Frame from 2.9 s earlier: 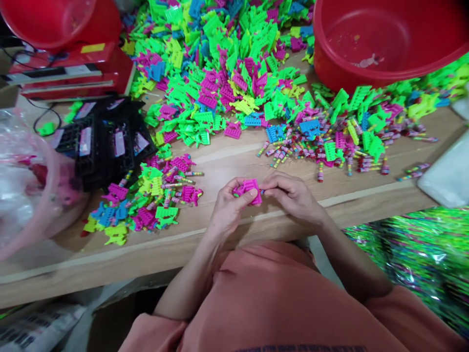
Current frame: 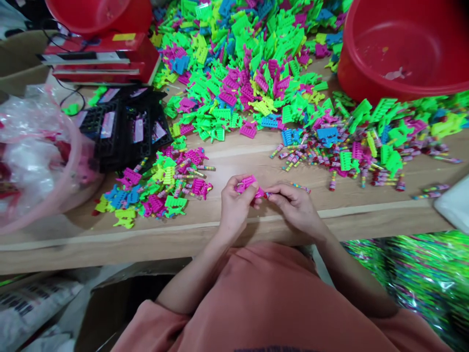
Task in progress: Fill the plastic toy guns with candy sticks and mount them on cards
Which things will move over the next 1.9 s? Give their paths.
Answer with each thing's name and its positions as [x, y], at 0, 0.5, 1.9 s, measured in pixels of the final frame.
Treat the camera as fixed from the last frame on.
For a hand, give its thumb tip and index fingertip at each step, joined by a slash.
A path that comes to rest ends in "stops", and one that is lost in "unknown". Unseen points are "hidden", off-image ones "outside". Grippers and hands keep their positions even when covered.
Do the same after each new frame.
pink plastic toy gun: [250, 186] [250, 191] [252, 222]
colorful candy stick: [267, 195] [266, 200] [267, 226]
left hand: [259, 183]/[250, 178] [260, 189]/[252, 184] [260, 216]/[257, 212]
right hand: [268, 197]/[259, 194] [266, 201]/[257, 200] [264, 229]/[253, 227]

